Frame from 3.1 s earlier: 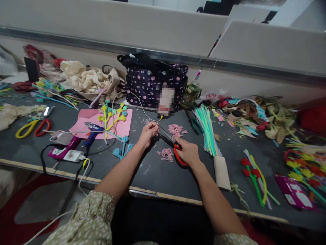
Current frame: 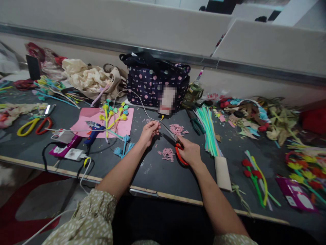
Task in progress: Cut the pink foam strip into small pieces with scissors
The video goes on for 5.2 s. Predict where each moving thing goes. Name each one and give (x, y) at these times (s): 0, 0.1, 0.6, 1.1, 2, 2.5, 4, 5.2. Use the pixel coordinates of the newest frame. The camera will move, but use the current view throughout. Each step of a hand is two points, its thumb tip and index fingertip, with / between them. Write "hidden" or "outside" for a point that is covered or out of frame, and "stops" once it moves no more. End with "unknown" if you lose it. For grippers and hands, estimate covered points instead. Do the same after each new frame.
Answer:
small pink foam piece: (159, 125) (159, 125) (158, 125) (158, 125) (171, 140) hidden hidden hidden
left hand: (160, 123)/(159, 125) (160, 124)/(159, 125) (160, 124)/(159, 126) (160, 123)/(159, 126) (172, 140)/(171, 143) (172, 142)/(174, 145) (163, 126)/(162, 127) (161, 125)/(160, 126)

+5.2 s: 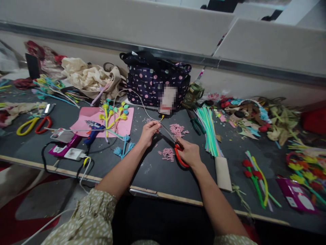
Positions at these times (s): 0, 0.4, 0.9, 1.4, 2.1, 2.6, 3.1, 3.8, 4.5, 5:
red-handled scissors: (176, 145) (175, 144) (175, 145) (178, 142) (178, 142) (176, 143) (184, 136) stops
small pink foam piece: (159, 125) (159, 125) (159, 126) (160, 126) (169, 147) hidden hidden hidden hidden hidden
left hand: (161, 125)/(160, 126) (161, 125)/(160, 126) (161, 125)/(160, 126) (162, 126)/(161, 126) (171, 148)/(169, 149) (161, 134)/(167, 125) (162, 129)/(162, 132) (175, 141)/(178, 136) stops
right hand: (178, 147)/(175, 137) (178, 147)/(175, 137) (177, 147)/(175, 138) (179, 145)/(179, 136) (180, 144)/(179, 137) (179, 145)/(178, 137) (185, 140)/(186, 132) (183, 141)/(184, 133) stops

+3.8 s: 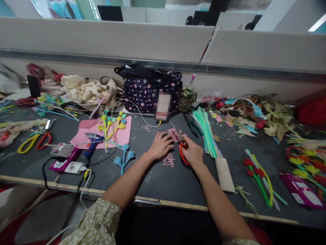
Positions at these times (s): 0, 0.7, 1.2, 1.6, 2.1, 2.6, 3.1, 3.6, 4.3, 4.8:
red-handled scissors: (181, 142) (181, 142) (181, 142) (181, 142) (180, 143) (180, 144) (180, 145) (180, 143) (178, 144) (174, 149)
small pink foam piece: hidden hidden hidden (166, 134) (162, 132) (155, 130) (151, 132) (160, 137) (158, 132) (155, 132)
left hand: (174, 146)/(176, 141) (174, 146)/(176, 140) (173, 146)/(175, 139) (167, 135)/(167, 134) (165, 134)/(162, 132) (157, 130)/(155, 130) (152, 135)/(152, 136) (163, 137)/(161, 138) (160, 132)/(159, 131) (158, 131)/(156, 131)
right hand: (182, 145)/(182, 137) (182, 145)/(182, 137) (182, 145)/(182, 137) (182, 145)/(182, 137) (181, 146)/(180, 138) (181, 147)/(179, 139) (181, 147)/(180, 140) (181, 146)/(181, 140) (180, 148)/(178, 139) (176, 151)/(173, 143)

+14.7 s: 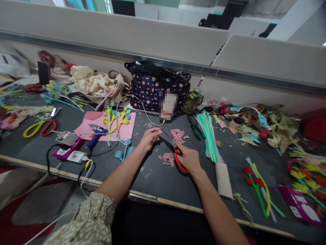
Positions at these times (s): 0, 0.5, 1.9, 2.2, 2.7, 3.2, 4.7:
left hand: (163, 132)/(161, 130) (163, 132)/(161, 130) (161, 131)/(159, 130) (161, 131)/(159, 130) (161, 131)/(160, 130) (158, 130)/(157, 124) (160, 135)/(163, 126)
right hand: (177, 152)/(175, 144) (176, 153)/(175, 147) (178, 149)/(176, 141) (177, 150)/(176, 141) (177, 151)/(176, 142) (180, 150)/(180, 140) (181, 148)/(182, 140)

